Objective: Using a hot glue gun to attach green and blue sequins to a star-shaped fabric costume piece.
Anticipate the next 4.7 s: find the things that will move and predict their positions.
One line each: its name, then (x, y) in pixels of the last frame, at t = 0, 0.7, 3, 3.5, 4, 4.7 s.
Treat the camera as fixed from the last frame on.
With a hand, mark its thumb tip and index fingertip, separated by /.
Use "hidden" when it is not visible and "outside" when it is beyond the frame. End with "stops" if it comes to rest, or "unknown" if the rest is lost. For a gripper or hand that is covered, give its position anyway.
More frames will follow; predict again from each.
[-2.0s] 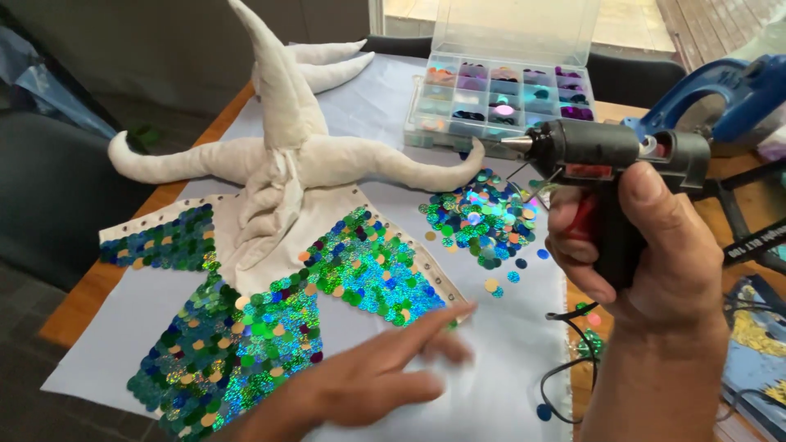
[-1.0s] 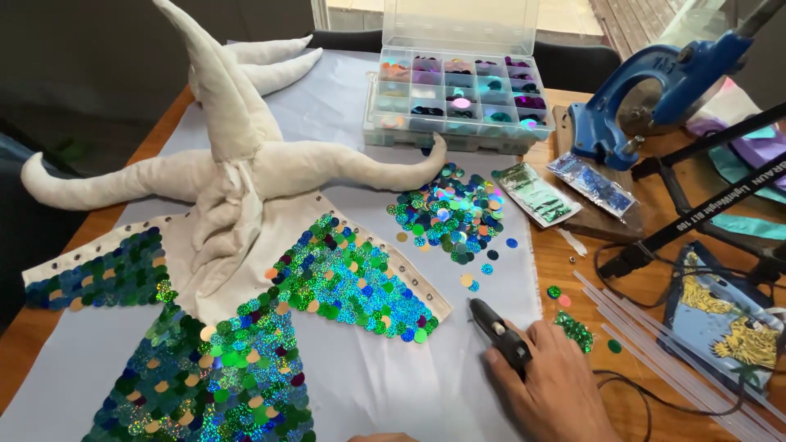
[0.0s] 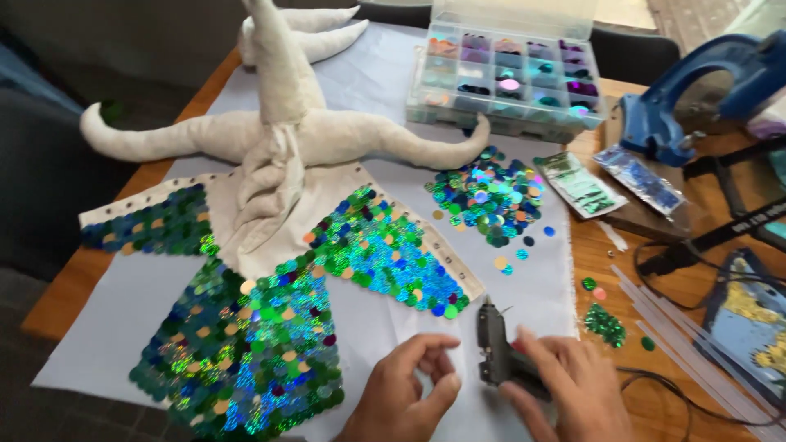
black hot glue gun: (499, 349) (499, 349) (499, 349) (507, 346) (564, 352) (583, 351)
left hand: (455, 385)/(455, 353) (432, 372)/(443, 349) (366, 396)/(375, 373) (511, 232)/(514, 228) (522, 246)/(530, 239) (519, 238)/(520, 237)
right hand: (508, 388)/(522, 332) (538, 348)/(540, 338) (586, 383)/(581, 328) (533, 387)/(529, 331) (568, 364)/(582, 336) (575, 366)/(596, 334)

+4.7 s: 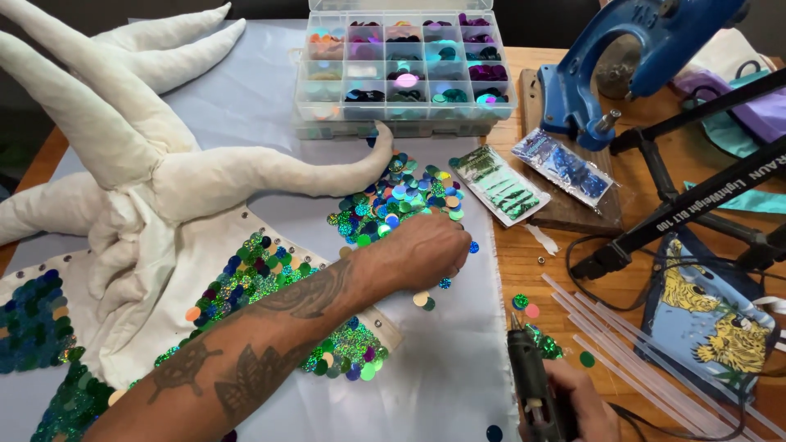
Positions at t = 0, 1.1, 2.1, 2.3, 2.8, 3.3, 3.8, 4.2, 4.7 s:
black hot glue gun: (532, 383) (188, 337) (189, 342) (189, 345) (205, 334) (240, 333) (313, 352) (352, 341) (376, 344)
dark blue sequin: hidden (111, 382) (116, 378) (114, 379) (121, 379) (141, 383) (135, 385) (114, 392) (98, 394)
left hand: (447, 270)/(448, 268) (125, 375)/(130, 362) (130, 366)/(135, 352) (129, 365)/(134, 355) (132, 372)/(140, 362) (154, 374)/(133, 348) (150, 374)/(126, 348) (123, 377)/(110, 359) (126, 412)/(122, 399)
right hand: (524, 403)/(541, 365) (149, 363)/(213, 381) (157, 370)/(234, 370) (159, 374)/(237, 370) (177, 351)/(219, 386) (216, 347)/(248, 389) (308, 357)/(288, 388) (351, 353)/(332, 366) (377, 354)/(370, 341)

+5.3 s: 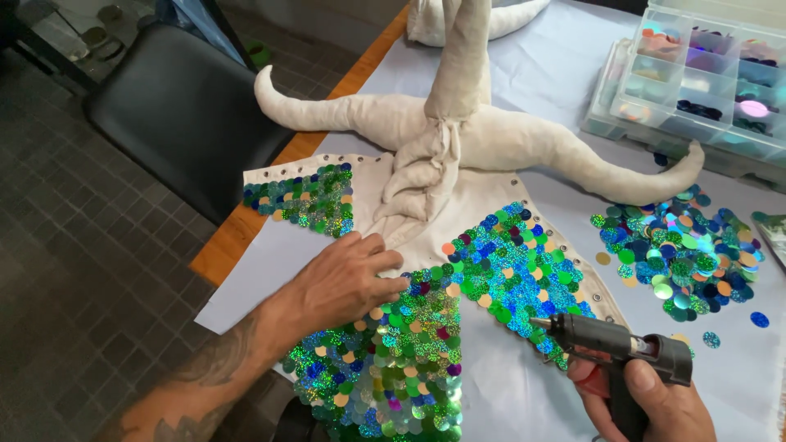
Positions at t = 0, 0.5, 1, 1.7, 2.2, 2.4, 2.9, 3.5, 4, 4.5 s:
black hot glue gun: (617, 349) (621, 348) (623, 350) (627, 346) (604, 348) (598, 354) (595, 351) (596, 348) (598, 347) (603, 353)
left hand: (391, 301)/(401, 288) (382, 301)/(404, 259) (369, 305)/(411, 261) (358, 265)/(340, 250) (404, 285)/(408, 271) (405, 291)/(410, 281) (407, 296)/(407, 288) (406, 294)/(403, 291) (397, 290)/(408, 279) (385, 307)/(373, 307)
right hand: (643, 368)/(594, 346) (642, 359)/(604, 340) (642, 360)/(606, 336) (643, 358)/(609, 335) (627, 365)/(582, 342) (618, 368)/(569, 342) (611, 366)/(575, 346) (615, 361)/(578, 339) (619, 365)/(570, 339) (621, 373)/(571, 345)

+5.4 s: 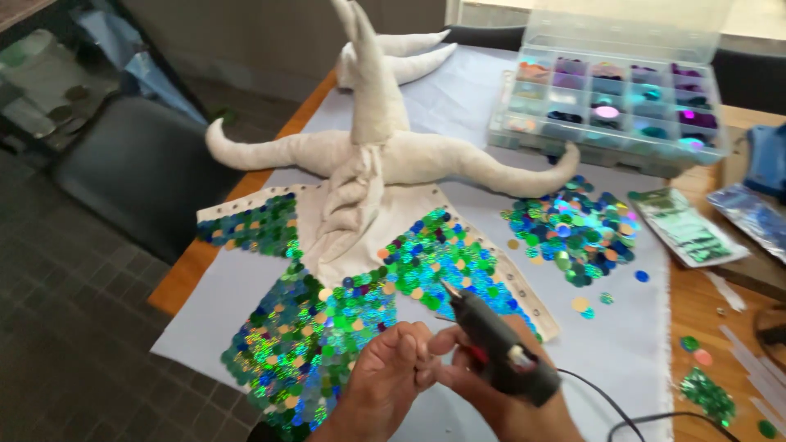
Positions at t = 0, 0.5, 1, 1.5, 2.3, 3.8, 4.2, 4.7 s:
black hot glue gun: (501, 346) (500, 323) (592, 308) outside outside (377, 274) (364, 267) (361, 263)
left hand: (401, 337)/(416, 360) (430, 353)/(439, 345) (433, 290)/(423, 312) (578, 253)/(583, 241) (568, 235)/(570, 230) (304, 299)/(310, 287) (301, 297)/(303, 283) (300, 289)/(301, 281)
right hand: (445, 375)/(459, 323) (461, 343)/(477, 317) (534, 312)/(549, 295) (754, 263)/(771, 256) (740, 261)/(758, 251) (363, 290)/(384, 304) (350, 276)/(378, 298) (347, 270)/(393, 300)

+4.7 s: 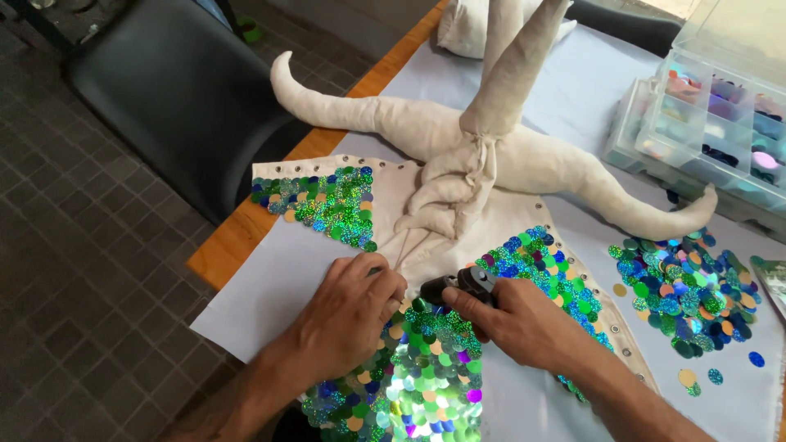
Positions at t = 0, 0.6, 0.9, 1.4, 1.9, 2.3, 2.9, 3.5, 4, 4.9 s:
black hot glue gun: (463, 287) (456, 284) (456, 287) (456, 285) (464, 284) (481, 288) (464, 296) (457, 294) (475, 295) (493, 292)
dark green sequin: hidden hidden hidden hidden hidden (411, 296) (406, 280) (405, 288) (411, 295) (409, 301)
left hand: (391, 306)/(397, 298) (389, 305)/(396, 298) (391, 306)/(396, 298) (389, 307)/(393, 299) (401, 303)/(395, 294) (405, 296)/(404, 291) (400, 279)/(395, 272) (399, 290)/(392, 283) (405, 291)/(396, 291) (400, 296)/(389, 299)
right hand: (449, 295)/(494, 338) (442, 296)/(498, 328) (441, 299)/(500, 329) (441, 295)/(501, 328) (449, 295)/(499, 330) (467, 293)/(486, 337) (452, 304)/(479, 340) (443, 304)/(493, 342) (461, 301)/(483, 344) (481, 294)/(487, 342)

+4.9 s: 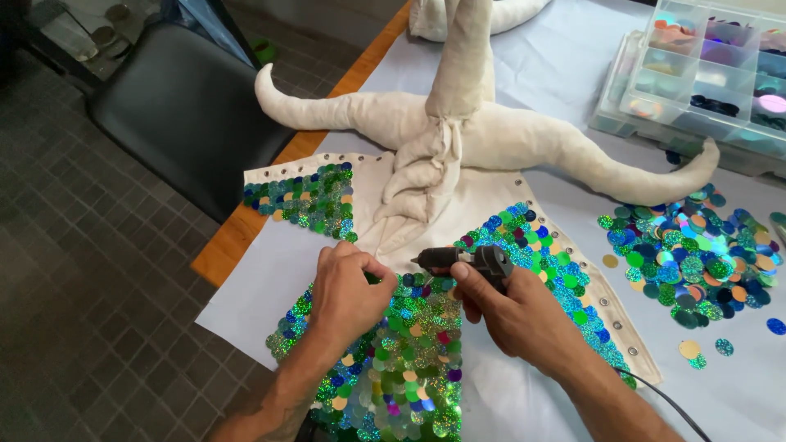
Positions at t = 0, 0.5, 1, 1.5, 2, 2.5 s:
black hot glue gun: (470, 263) (467, 264) (485, 264) (514, 262) (520, 264) (528, 269)
left hand: (390, 276)/(380, 280) (389, 276)/(379, 280) (378, 267)/(377, 265) (378, 303)/(394, 286) (374, 304)/(391, 281) (362, 314)/(376, 275)
right hand: (456, 265)/(469, 312) (455, 268)/(467, 310) (485, 270)/(479, 307) (522, 266)/(485, 276) (531, 269)/(496, 292) (541, 278)/(506, 297)

